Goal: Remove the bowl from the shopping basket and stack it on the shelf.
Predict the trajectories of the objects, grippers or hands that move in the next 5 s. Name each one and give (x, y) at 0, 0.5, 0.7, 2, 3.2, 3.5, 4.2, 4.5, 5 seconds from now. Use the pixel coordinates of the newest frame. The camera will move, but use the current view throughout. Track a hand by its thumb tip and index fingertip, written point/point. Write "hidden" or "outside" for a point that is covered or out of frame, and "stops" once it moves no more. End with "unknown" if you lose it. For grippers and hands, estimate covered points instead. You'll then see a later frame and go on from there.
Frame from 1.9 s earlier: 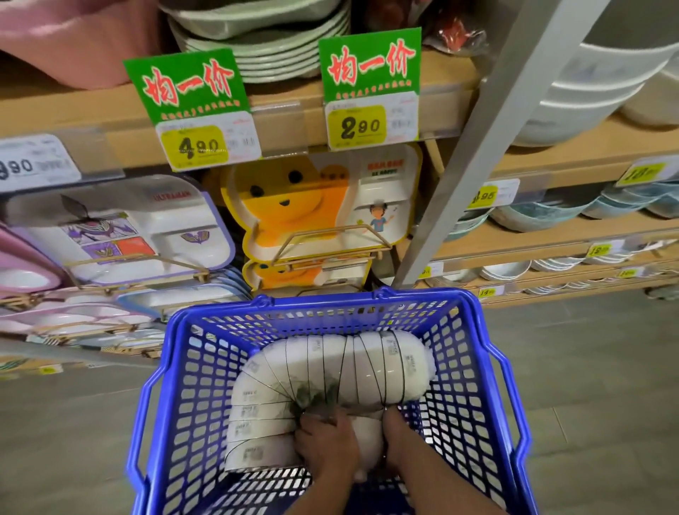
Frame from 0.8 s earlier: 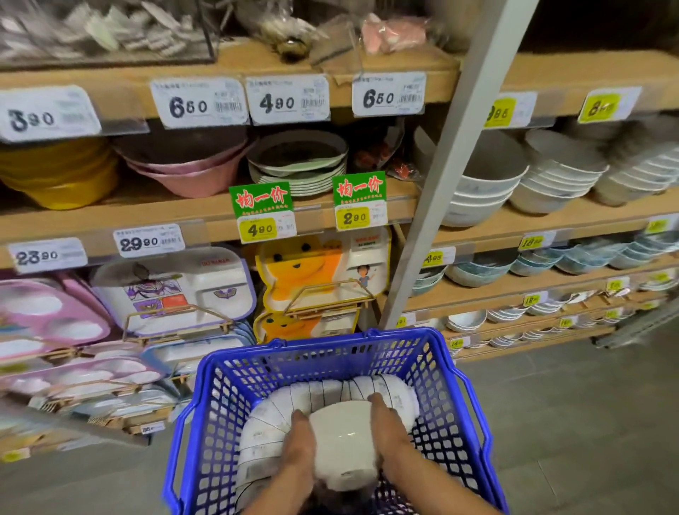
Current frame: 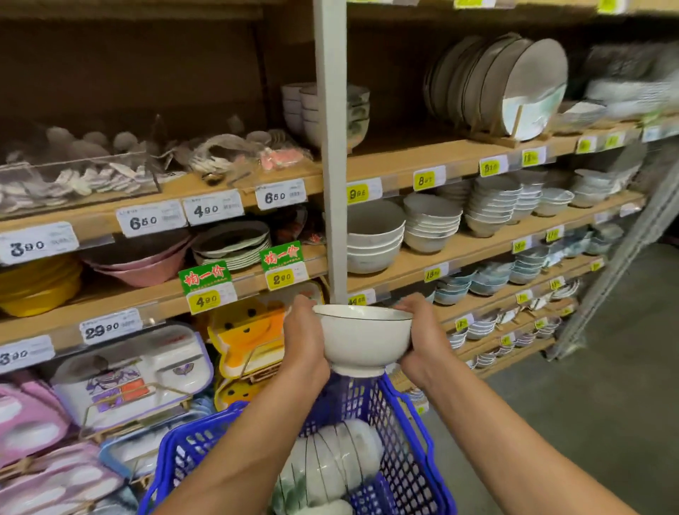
large white lotus-pattern bowl: (364, 338) (527, 228) (550, 169) (387, 142) (387, 145) (388, 141) (383, 140) (374, 142) (366, 144)
left hand: (312, 303)/(325, 306) (472, 194)/(479, 194) (508, 136)/(509, 138) (360, 136)/(359, 131) (369, 137)/(357, 135) (376, 140)/(364, 133) (373, 134)/(341, 121) (345, 128)/(333, 121) (329, 129)/(334, 123)
right hand: (398, 304)/(395, 314) (552, 196)/(545, 197) (571, 138)/(560, 136) (402, 127)/(384, 120) (399, 137)/(376, 131) (400, 139)/(379, 123) (395, 137)/(377, 120) (386, 127)/(379, 121) (379, 127)/(370, 125)

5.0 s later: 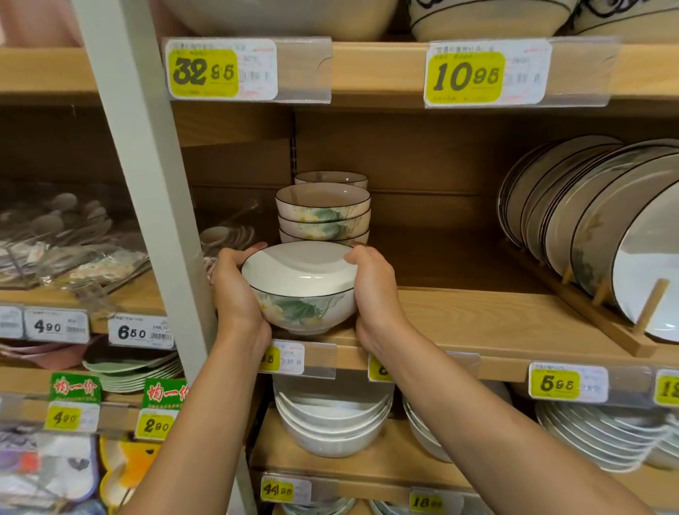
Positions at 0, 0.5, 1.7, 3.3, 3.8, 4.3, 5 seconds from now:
left hand: (250, 254)/(269, 244) (248, 257)/(267, 250) (126, 412)/(196, 385) outside unknown
right hand: (345, 260)/(337, 252) (345, 256)/(339, 248) (383, 318)/(393, 283) outside unknown

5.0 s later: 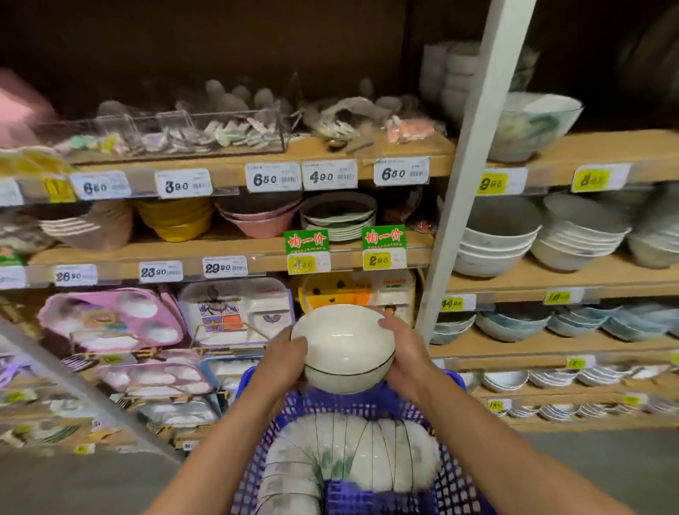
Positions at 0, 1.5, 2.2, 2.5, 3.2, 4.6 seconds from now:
large white lotus-pattern bowl: (344, 347) outside outside (667, 65) (658, 62) (582, 39)
left hand: (299, 345)/(313, 330) outside (658, 50)/(628, 33) (670, 45)/(638, 31) (614, 12)/(618, 9) outside/(501, 15)
right hand: (377, 322)/(363, 309) outside outside outside outside outside

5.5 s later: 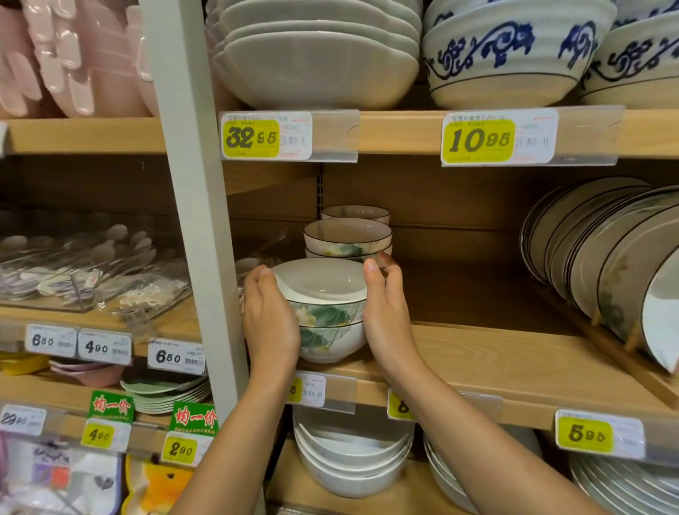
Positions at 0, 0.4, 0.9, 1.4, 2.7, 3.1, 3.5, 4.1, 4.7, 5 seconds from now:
left hand: (256, 271)/(262, 257) (287, 276)/(275, 242) (228, 331)/(274, 304) outside outside outside outside outside outside outside
right hand: (366, 260)/(367, 250) (387, 262)/(381, 251) (452, 292)/(434, 275) outside outside outside outside outside outside outside

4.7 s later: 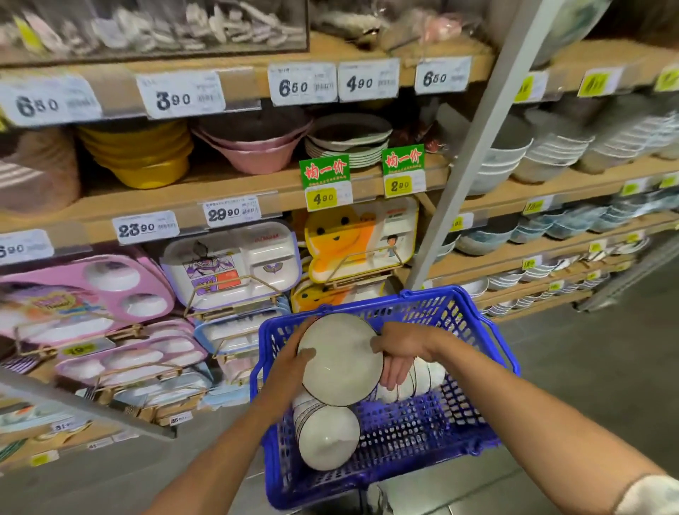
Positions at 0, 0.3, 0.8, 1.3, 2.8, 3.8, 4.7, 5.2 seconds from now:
small white lotus-pattern bowl: (339, 359) (352, 281) (503, 216) outside outside (614, 22) stops
left hand: (318, 350)/(318, 319) (319, 271)/(324, 238) (425, 163)/(461, 154) outside outside (599, 9)/(594, 4) (605, 8)/(594, 7) (598, 15)/(585, 0)
right hand: (375, 349)/(382, 376) (389, 260)/(380, 283) (559, 171)/(522, 159) outside outside (622, 11)/outside (624, 15)/outside (632, 18)/outside

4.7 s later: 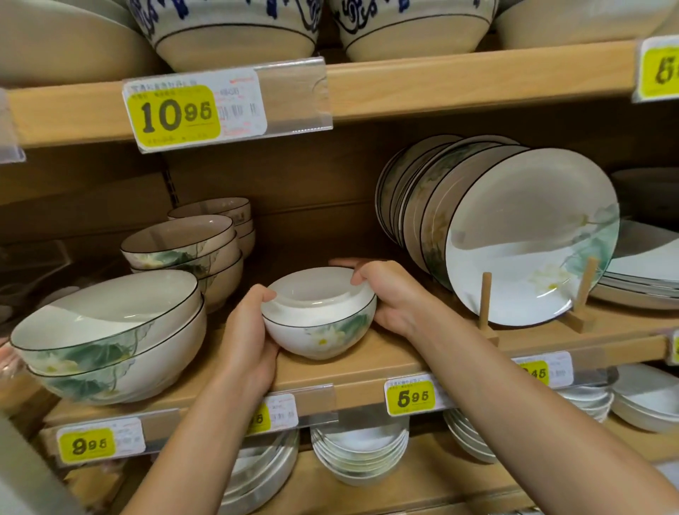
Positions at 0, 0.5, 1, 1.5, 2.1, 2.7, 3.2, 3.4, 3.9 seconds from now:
small white lotus-pattern bowl: (319, 311) (322, 308) (319, 305) (309, 259) (309, 238) stops
left hand: (279, 302)/(291, 291) (281, 308)/(284, 283) (280, 306)/(284, 291) (272, 241)/(281, 247) (281, 231)/(288, 233) (281, 232)/(289, 232) (279, 239)/(288, 241) (280, 249)/(283, 253) (215, 370)/(262, 355)
right hand: (357, 289)/(331, 264) (360, 295)/(344, 265) (337, 292)/(357, 266) (338, 235)/(339, 244) (328, 227)/(335, 231) (330, 224)/(333, 228) (337, 227)/(336, 236) (338, 232)/(332, 246) (317, 322)/(294, 326)

